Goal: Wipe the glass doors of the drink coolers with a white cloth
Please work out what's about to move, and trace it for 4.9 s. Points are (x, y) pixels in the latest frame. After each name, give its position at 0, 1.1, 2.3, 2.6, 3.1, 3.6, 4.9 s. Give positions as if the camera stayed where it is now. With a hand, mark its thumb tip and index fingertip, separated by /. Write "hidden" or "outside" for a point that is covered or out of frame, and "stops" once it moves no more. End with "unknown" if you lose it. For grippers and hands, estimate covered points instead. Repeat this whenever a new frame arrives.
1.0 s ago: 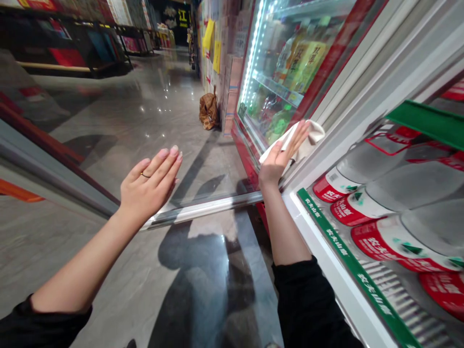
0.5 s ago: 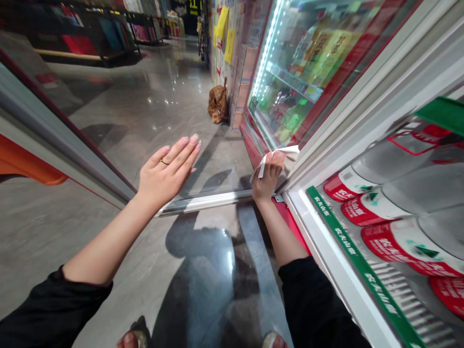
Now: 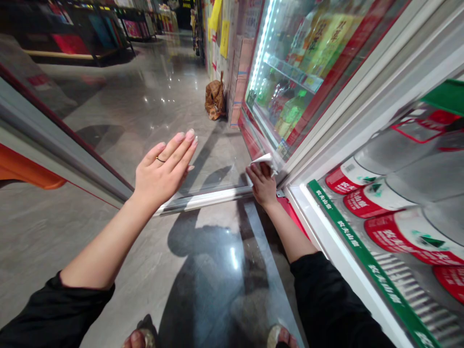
white cloth: (264, 164) (263, 182) (224, 157) (212, 179) (181, 197) (204, 192) (244, 176)
red-framed glass cooler door: (196, 87) (205, 94) (181, 84) (183, 82) (183, 92) (189, 100) (189, 60)
left hand: (185, 168)/(195, 141) (187, 169)/(196, 141) (128, 176)/(137, 155) (134, 174)/(148, 151) (142, 174)/(156, 149) (139, 173)/(147, 150) (113, 177)/(82, 143)
right hand: (253, 177)/(243, 166) (256, 180)/(272, 173) (213, 176)/(196, 161) (213, 191)/(194, 189) (180, 206)/(160, 203) (205, 199)/(186, 196) (230, 191)/(238, 173)

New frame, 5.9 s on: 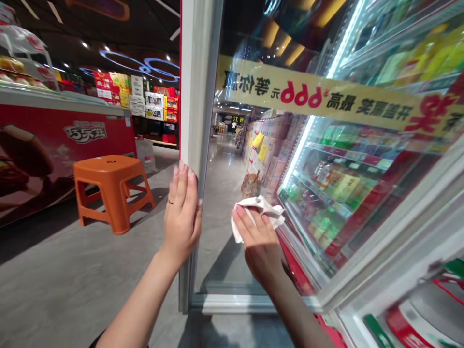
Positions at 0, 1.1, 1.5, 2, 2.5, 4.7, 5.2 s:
white cloth: (257, 216) (250, 163) (266, 129) outside hidden hidden hidden
red-framed glass cooler door: (301, 145) (319, 124) (325, 124) outside outside hidden hidden
left hand: (198, 202)/(195, 176) (203, 143)/(204, 85) (208, 83)/outside unknown
right hand: (244, 226)/(228, 210) (238, 183)/(216, 158) (247, 156)/(229, 108) outside unknown

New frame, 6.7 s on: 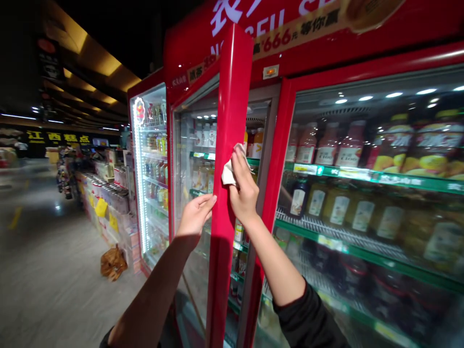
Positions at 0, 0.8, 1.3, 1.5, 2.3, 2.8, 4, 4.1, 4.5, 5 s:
white cloth: (234, 167) (264, 115) (274, 93) (275, 89) (266, 106) (262, 103) (230, 108) (227, 112) (229, 112) (241, 109)
red-framed glass cooler door: (203, 227) (206, 202) (207, 195) (206, 194) (202, 182) stops
left hand: (221, 197)/(218, 198) (248, 190)/(248, 191) (252, 193)/(258, 190) (254, 195)/(261, 190) (226, 166)/(231, 151) (223, 160)/(219, 145) (211, 154)/(208, 139) (209, 143)/(206, 126) (226, 126)/(233, 115) (239, 118)/(245, 100)
right hand: (238, 173)/(241, 141) (256, 134)/(258, 99) (267, 107)/(258, 83) (266, 106)/(259, 84) (259, 120)/(257, 97) (256, 116)/(249, 95) (235, 120)/(222, 106) (235, 121)/(220, 97) (233, 128)/(222, 99) (246, 116)/(244, 96)

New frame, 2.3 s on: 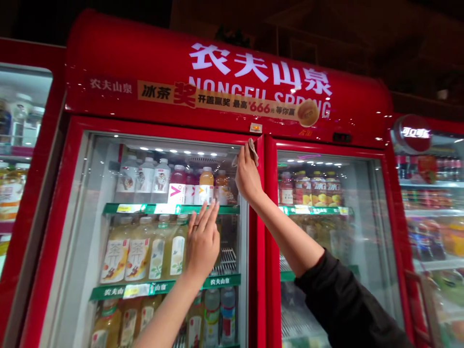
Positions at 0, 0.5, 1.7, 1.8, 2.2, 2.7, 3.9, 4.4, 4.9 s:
white cloth: (251, 154) (248, 150) (212, 148) (207, 151) (213, 152) (225, 151) (191, 144) (189, 144) (184, 142)
left hand: (211, 225)/(220, 203) (199, 214)/(202, 195) (182, 209)/(189, 187) (183, 192)/(188, 167) (204, 167)/(212, 155) (223, 160)/(229, 143) (193, 155)/(197, 133) (191, 156)/(197, 135) (183, 156)/(190, 136)
right hand: (243, 165)/(239, 143) (239, 161)/(232, 139) (216, 162)/(198, 142) (215, 163)/(201, 132) (216, 171)/(211, 136) (232, 160)/(230, 139) (212, 162)/(212, 140) (212, 161)/(214, 140) (195, 154)/(195, 132)

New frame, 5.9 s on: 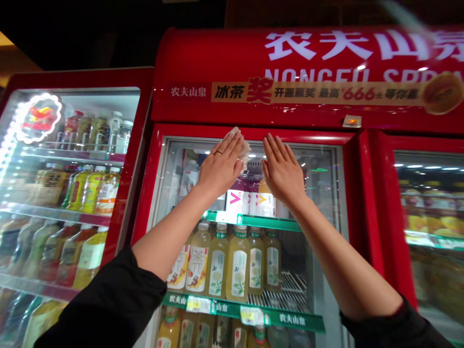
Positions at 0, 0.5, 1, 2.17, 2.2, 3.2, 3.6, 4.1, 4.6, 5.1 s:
white cloth: (238, 144) (235, 143) (234, 146) (195, 134) (194, 135) (175, 138) (173, 136) (165, 136) (165, 140) (167, 143)
left hand: (238, 160)/(244, 136) (235, 156)/(243, 135) (227, 154)/(245, 145) (194, 146)/(210, 129) (192, 146)/(208, 130) (177, 150)/(182, 128) (174, 147)/(180, 127) (165, 144)/(172, 125) (165, 149)/(170, 130) (167, 153)/(175, 135)
right hand: (262, 160)/(262, 136) (246, 165)/(246, 141) (246, 165)/(247, 141) (233, 154)/(234, 133) (233, 154)/(234, 134) (205, 161)/(201, 136) (193, 158)/(188, 131) (181, 160)/(168, 134) (190, 170)/(180, 148) (197, 172)/(193, 153)

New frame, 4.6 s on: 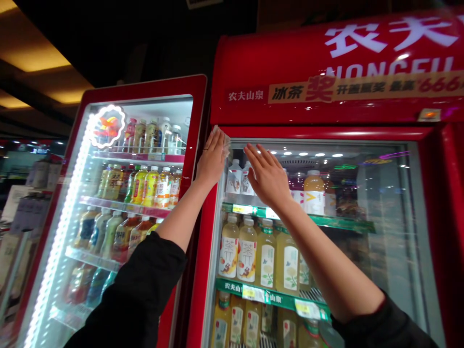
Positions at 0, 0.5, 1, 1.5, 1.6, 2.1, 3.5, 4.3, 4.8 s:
white cloth: (220, 141) (225, 143) (232, 145) (233, 143) (233, 146) (233, 149) (248, 154) (236, 149) (246, 149)
left hand: (221, 149)/(225, 131) (226, 153)/(231, 136) (234, 156)/(238, 137) (240, 154)/(240, 135) (238, 157)/(237, 139) (239, 160)/(243, 142) (251, 167)/(254, 146) (242, 159)/(240, 140) (250, 159)/(249, 141)
right hand: (252, 168)/(242, 148) (257, 170)/(251, 152) (267, 173)/(260, 153) (284, 183)/(272, 161) (284, 183)/(271, 161) (286, 185)/(274, 158) (284, 183)/(278, 157) stops

